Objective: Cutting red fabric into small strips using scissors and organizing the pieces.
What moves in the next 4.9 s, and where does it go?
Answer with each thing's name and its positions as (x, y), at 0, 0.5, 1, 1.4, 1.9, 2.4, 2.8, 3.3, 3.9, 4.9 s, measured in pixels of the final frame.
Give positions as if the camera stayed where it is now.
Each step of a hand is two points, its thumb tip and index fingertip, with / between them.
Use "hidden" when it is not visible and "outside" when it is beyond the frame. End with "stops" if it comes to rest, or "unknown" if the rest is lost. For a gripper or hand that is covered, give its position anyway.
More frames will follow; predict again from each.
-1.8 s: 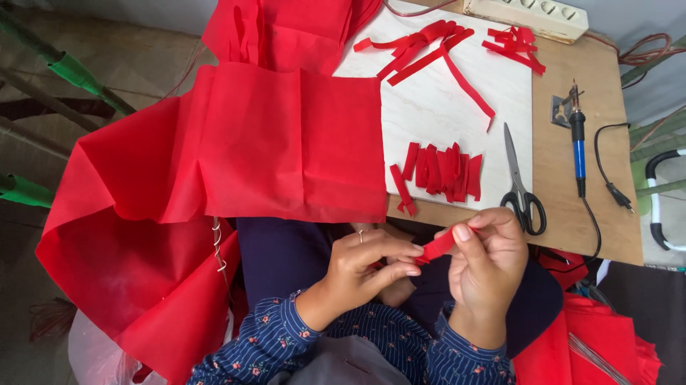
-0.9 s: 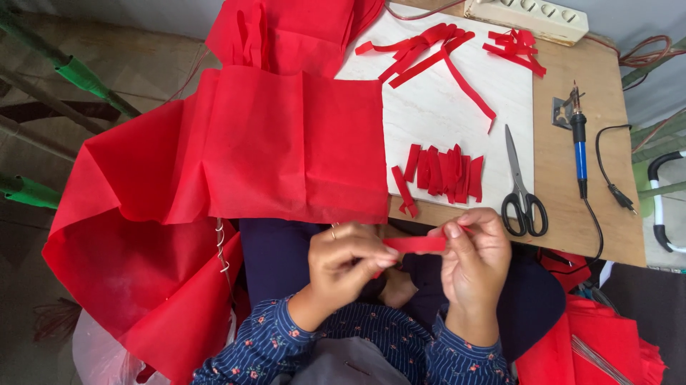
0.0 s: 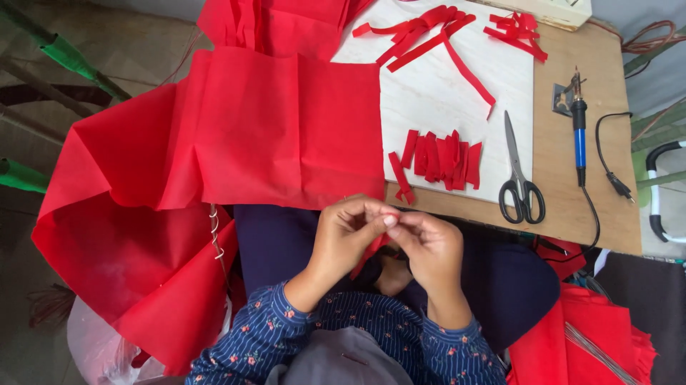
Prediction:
bunch of long red fabric strips: (377, 242) (375, 229) (377, 234) (367, 252) (317, 254) (283, 283) (279, 311) (271, 312) (234, 315) outside
left hand: (399, 220)/(398, 216) (390, 204)/(385, 189) (391, 215)/(376, 183) (378, 240)/(386, 228) (289, 216)/(303, 222) (285, 238)/(298, 248) (294, 259)/(299, 270) (281, 245)/(292, 253) (223, 233)/(242, 241) outside
right hand: (387, 227)/(392, 220) (391, 209)/(390, 205) (377, 229)/(375, 230) (371, 238)/(367, 244) (377, 271)/(372, 253) (503, 318)/(504, 298) (488, 366)/(481, 345) (369, 242)/(369, 232) (307, 220)/(321, 227) (266, 263)/(277, 278)

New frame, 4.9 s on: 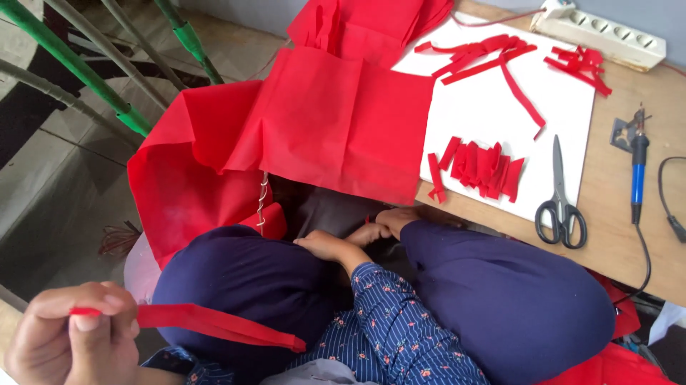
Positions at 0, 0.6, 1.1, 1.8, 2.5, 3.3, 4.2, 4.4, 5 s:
bunch of long red fabric strips: (198, 320) (204, 313) (255, 275) (318, 255) (518, 140) (467, 150) stops
red fabric strip: hidden hidden hidden hidden hidden hidden (538, 123) (525, 137) (500, 146)
left hand: (82, 304)/(107, 309) (108, 286)/(131, 292) (208, 225)/(223, 235) (315, 192)/(321, 204) (525, 121)/(522, 135) (490, 126)/(500, 140) (483, 124)/(496, 135) (488, 120)/(498, 132) (484, 137)/(491, 142)
right hand: (294, 240)/(300, 257) (329, 238)/(334, 239) (386, 309)/(376, 276) (459, 280)/(461, 264) (521, 130)/(529, 113) (505, 140)/(503, 133) (533, 137)/(538, 143) (537, 137)/(536, 141) (505, 147)/(504, 144)

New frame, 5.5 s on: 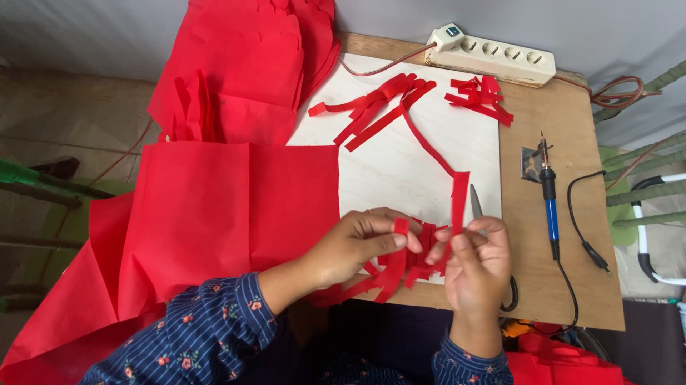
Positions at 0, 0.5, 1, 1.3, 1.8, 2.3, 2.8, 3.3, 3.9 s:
bunch of long red fabric strips: (392, 267) (385, 278) (375, 266) (377, 290) (395, 260) (404, 259) (402, 258) (394, 254) (379, 255)
red fabric strip: (458, 212) (468, 222) (470, 223) (470, 257) (470, 251) (424, 259) hidden hidden hidden
left hand: (408, 240)/(420, 246) (408, 263)/(413, 269) (387, 237)/(401, 242) (410, 282)/(421, 284) (405, 233)/(420, 233) (409, 229)/(426, 227) (401, 219)/(407, 247) (397, 213)/(413, 220) (384, 210)/(406, 216)
right hand: (459, 238)/(476, 228) (459, 222)/(493, 222) (523, 227)/(540, 225) (528, 274)/(517, 228) (514, 349)/(498, 336) (418, 233)/(419, 244) (414, 226)/(416, 238) (402, 230)/(409, 226) (433, 327)/(438, 307)

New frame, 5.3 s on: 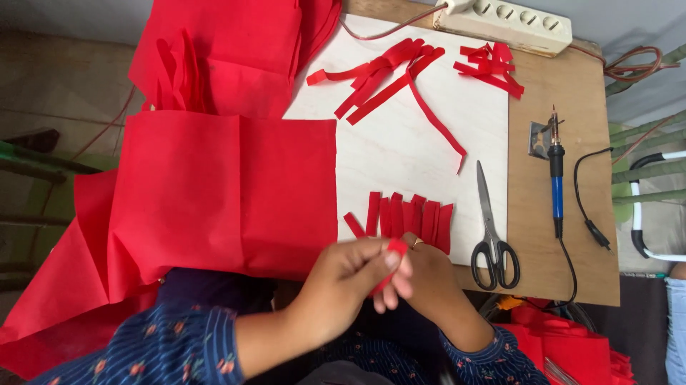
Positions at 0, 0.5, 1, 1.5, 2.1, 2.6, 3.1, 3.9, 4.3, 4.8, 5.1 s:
black-handled scissors: (491, 235) (491, 235) (491, 235) (491, 235) (491, 235) (491, 235) (491, 235) (494, 238) (521, 272) (382, 325) (366, 312)
bunch of long red fabric strips: (389, 267) (353, 306) (417, 274) (383, 263) (409, 272) (405, 277) (412, 272) (398, 249) (384, 266) (365, 287) (358, 288)
red fabric strip: (355, 226) (434, 252) (444, 252) (474, 266) (422, 270) hidden hidden hidden hidden hidden hidden
left hand: (396, 252)/(411, 275) (357, 307)/(379, 323) (426, 261)/(439, 263) (376, 241)/(395, 244) (420, 254)/(435, 248) (414, 263)/(424, 268) (426, 267)/(433, 282) (393, 251)/(408, 268) (382, 271)/(395, 290) (361, 292)/(369, 309) (353, 295)/(361, 311)
right hand: (385, 261)/(392, 270) (444, 250)/(453, 251) (436, 251)/(443, 242) (535, 285)/(554, 287) (424, 263)/(431, 260) (415, 257)/(422, 250) (425, 255)/(442, 244) (490, 266)/(507, 242) (510, 312)/(537, 269) outside/(372, 315) (343, 366)/(360, 299)

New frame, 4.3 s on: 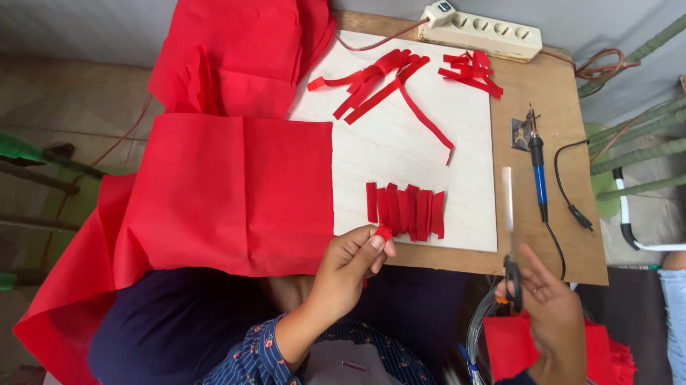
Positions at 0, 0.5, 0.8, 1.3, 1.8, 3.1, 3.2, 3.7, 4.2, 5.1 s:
black-handled scissors: (511, 251) (377, 301) (359, 292) (360, 297) (361, 297) (369, 319) (367, 317) (361, 315) (358, 312) (364, 310)
bunch of long red fabric strips: (383, 234) (366, 259) (360, 263) (358, 264) (359, 263) (359, 283) (359, 285) (365, 287) stops
left hand: (381, 238)/(394, 256) (363, 262)/(371, 279) (355, 268)/(364, 284) (357, 266)/(365, 287) (357, 264)/(363, 286) (360, 282)/(354, 304) (359, 283)/(353, 307) (365, 287)/(362, 307) stops
right hand: (504, 288)/(526, 249) (370, 358)/(374, 291) (349, 336)/(362, 277) (365, 330)/(365, 302) (377, 330)/(369, 310) (404, 354)/(380, 332) (405, 356)/(379, 332) (392, 353)/(377, 332) (391, 351)/(374, 329) (386, 353)/(377, 331)

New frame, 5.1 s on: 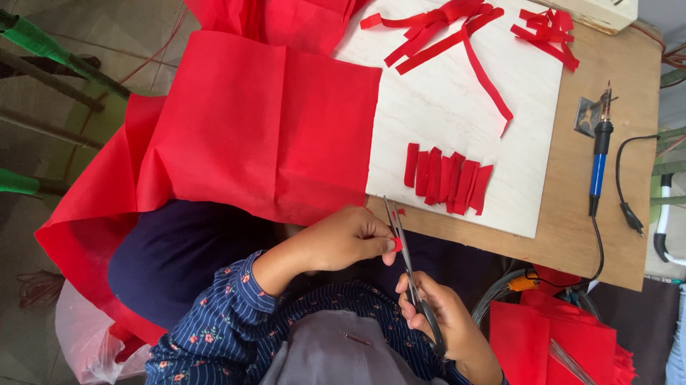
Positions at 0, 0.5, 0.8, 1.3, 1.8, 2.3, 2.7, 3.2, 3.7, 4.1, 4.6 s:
black-handled scissors: (408, 269) (410, 276) (412, 278) (439, 262) (465, 198) (469, 176) (639, 70) (607, 127) (440, 150) (452, 125) outside
bunch of long red fabric strips: (397, 245) (394, 251) (395, 254) (387, 243) (406, 211) (432, 209) (458, 175) (442, 207) (393, 238) (398, 214) (471, 180)
left hand: (396, 245)/(391, 264) (392, 250)/(388, 269) (396, 254)/(393, 269) (384, 238)/(377, 261) (409, 214)/(415, 208) (426, 212)/(431, 228) (376, 233)/(382, 251) (320, 314)/(311, 297) (407, 258)/(383, 236) (399, 249)/(406, 231) (333, 290)/(335, 286)
right hand: (408, 317)/(397, 295) (412, 326)/(401, 301) (419, 329)/(408, 305) (418, 305)/(417, 279) (415, 217)/(439, 199) (442, 197)/(458, 182) (588, 75)/(630, 52) (542, 150)/(572, 126) (431, 212)/(437, 187) (440, 188)/(447, 167) (610, 94)/(681, 61)

